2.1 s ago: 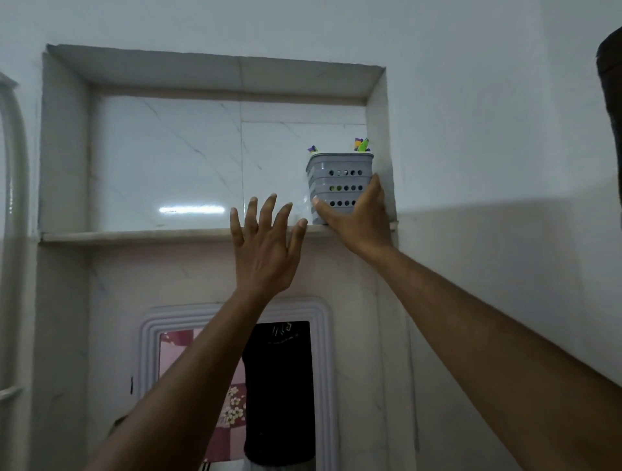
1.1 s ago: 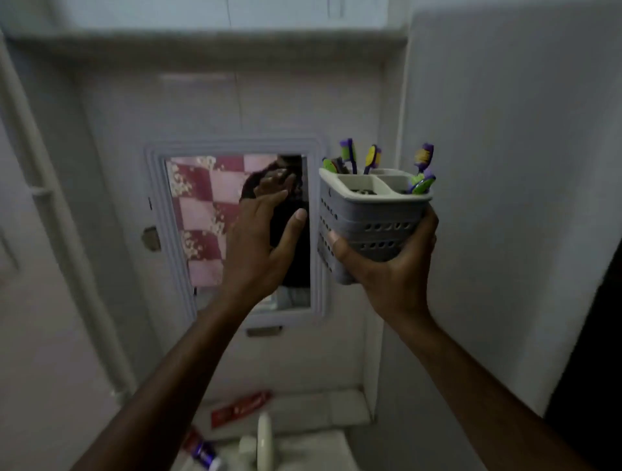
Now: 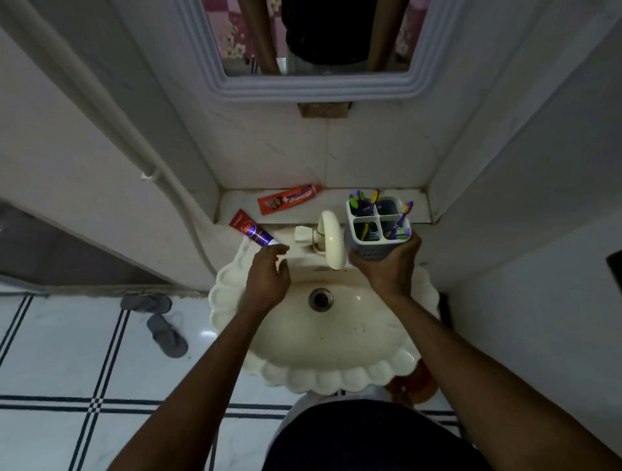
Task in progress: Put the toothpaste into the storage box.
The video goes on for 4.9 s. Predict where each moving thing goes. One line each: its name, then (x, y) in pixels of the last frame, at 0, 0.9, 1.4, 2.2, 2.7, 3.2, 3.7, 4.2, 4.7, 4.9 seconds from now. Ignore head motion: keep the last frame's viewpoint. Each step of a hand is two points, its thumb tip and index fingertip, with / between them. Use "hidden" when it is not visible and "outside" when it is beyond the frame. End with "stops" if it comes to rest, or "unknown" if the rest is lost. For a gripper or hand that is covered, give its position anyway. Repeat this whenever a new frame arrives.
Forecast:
gray perforated toothbrush storage box: (379, 225) (375, 240) (378, 241) (379, 238) (375, 234) (374, 234) (374, 234) (374, 238) (384, 244) (382, 242)
red and blue toothpaste tube with white cap: (254, 230) (284, 219) (386, 211) (392, 222) stops
orange-red Closeup toothpaste tube: (289, 199) (289, 199) (289, 199) (289, 199) (293, 193) (303, 206) (303, 197) (323, 179) (375, 244) (372, 245)
left hand: (285, 263)/(287, 250) (281, 206)/(294, 213) (375, 206)/(375, 191) (325, 187)/(325, 190) (293, 205)/(291, 207) (304, 210)/(287, 199) (301, 200)/(295, 200) (307, 168)/(306, 172) (369, 225)/(371, 223) (364, 225)/(366, 224)
right hand: (348, 254)/(400, 234) (354, 258)/(396, 244) (364, 258)/(387, 249) (369, 260)/(396, 254) (365, 256)/(392, 251) (364, 256)/(391, 252) (364, 256)/(393, 251) (361, 259)/(392, 242) (371, 264)/(399, 251) (368, 261)/(396, 250)

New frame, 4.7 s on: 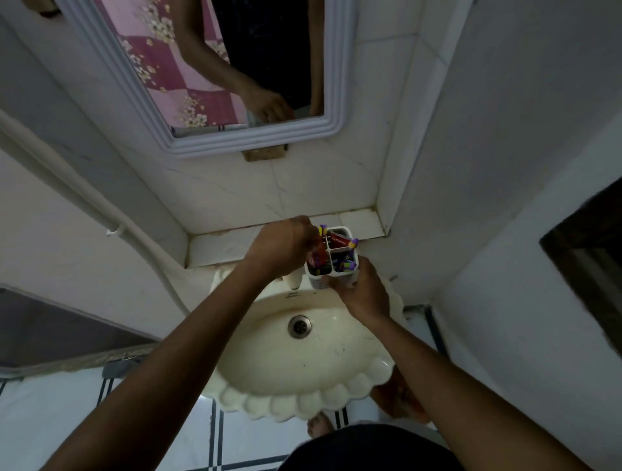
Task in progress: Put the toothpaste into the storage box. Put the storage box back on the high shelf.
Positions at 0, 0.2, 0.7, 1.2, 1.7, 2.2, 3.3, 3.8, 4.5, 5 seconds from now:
gray perforated toothbrush storage box: (332, 257) (330, 255) (332, 257) (331, 258) (332, 256) (346, 247) hidden hidden hidden hidden
red and blue toothpaste tube with white cap: (338, 239) (334, 237) (335, 237) (335, 238) (334, 238) (355, 216) hidden hidden hidden hidden
orange-red Closeup toothpaste tube: (317, 256) (317, 258) (319, 261) (318, 263) (319, 265) (332, 234) hidden hidden hidden hidden
left hand: (310, 241)/(313, 239) (308, 242)/(311, 241) (317, 251)/(319, 246) (310, 248)/(319, 232) (316, 249)/(317, 247) (295, 215)/(285, 208) unknown
right hand: (322, 277)/(349, 262) (320, 274)/(346, 261) (325, 275)/(349, 257) (323, 280)/(354, 248) (306, 281)/(351, 246) (321, 262)/(367, 230) unknown

